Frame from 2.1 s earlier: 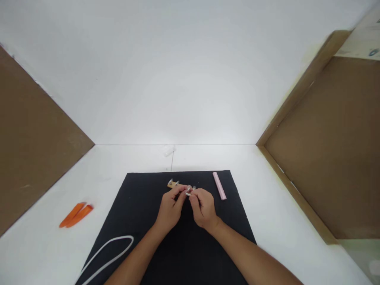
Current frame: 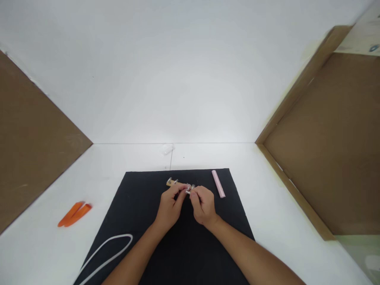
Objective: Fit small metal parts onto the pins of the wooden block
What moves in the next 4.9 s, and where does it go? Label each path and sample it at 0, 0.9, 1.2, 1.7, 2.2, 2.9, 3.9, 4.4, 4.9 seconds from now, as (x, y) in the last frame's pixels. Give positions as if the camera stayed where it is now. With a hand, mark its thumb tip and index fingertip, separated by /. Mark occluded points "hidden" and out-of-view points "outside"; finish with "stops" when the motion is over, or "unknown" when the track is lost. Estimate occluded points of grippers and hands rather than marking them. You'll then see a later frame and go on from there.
thin metal hand tool: (188, 192) (193, 188) (194, 187) (190, 193) (188, 193) (193, 185) (194, 185) (189, 189) (192, 187)

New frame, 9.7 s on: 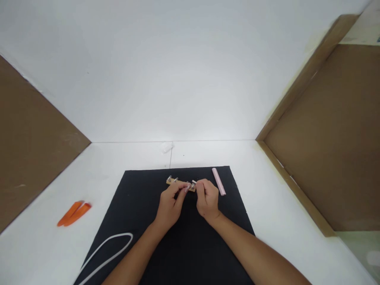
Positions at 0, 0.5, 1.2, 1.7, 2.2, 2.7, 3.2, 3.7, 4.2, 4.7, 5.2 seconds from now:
thin metal hand tool: (195, 182) (191, 187) (194, 183) (189, 188) (193, 184) (192, 185) (191, 187) (192, 184) (194, 183) (197, 180) (189, 188)

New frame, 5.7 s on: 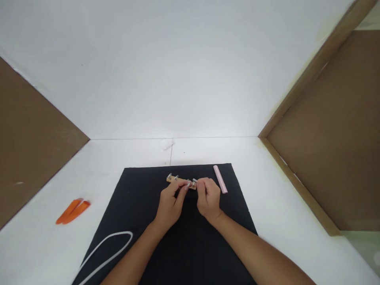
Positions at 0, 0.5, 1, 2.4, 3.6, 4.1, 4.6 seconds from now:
thin metal hand tool: (195, 180) (189, 187) (190, 186) (203, 171) hidden (203, 170) (202, 170)
right hand: (198, 185)/(192, 191) (196, 186)/(191, 192) (196, 185)/(191, 191) (207, 174)/(201, 176) unknown

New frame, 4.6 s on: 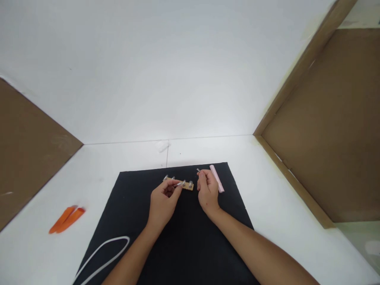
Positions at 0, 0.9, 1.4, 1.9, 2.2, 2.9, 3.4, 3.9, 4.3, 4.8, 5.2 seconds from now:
thin metal hand tool: (198, 170) (199, 170) (198, 170) (197, 170) (197, 170) (197, 170) (199, 170) (199, 170) (198, 170) (199, 170) (194, 177)
left hand: (183, 185)/(182, 183) (180, 184)/(178, 181) (179, 184)/(174, 179) (177, 182)/(173, 185) (178, 183)/(172, 180) (176, 187)/(169, 172) (187, 202)/(185, 192) (187, 197)/(188, 181) (185, 195)/(188, 185) (186, 192)/(181, 192) (180, 185)/(181, 184)

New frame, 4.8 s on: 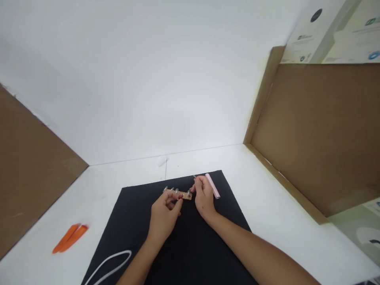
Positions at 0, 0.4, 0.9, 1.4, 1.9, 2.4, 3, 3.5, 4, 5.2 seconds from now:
thin metal hand tool: (195, 177) (190, 184) (185, 189) (184, 195) (185, 193) (186, 190) (188, 188) (187, 189) (188, 188) (185, 193)
left hand: (183, 198)/(179, 199) (178, 192)/(179, 192) (179, 192)/(183, 195) (180, 191)/(184, 193) (179, 194)/(183, 194) stops
right hand: (198, 178)/(194, 183) (194, 186)/(190, 188) (188, 193)/(185, 195) (188, 194)/(185, 198) stops

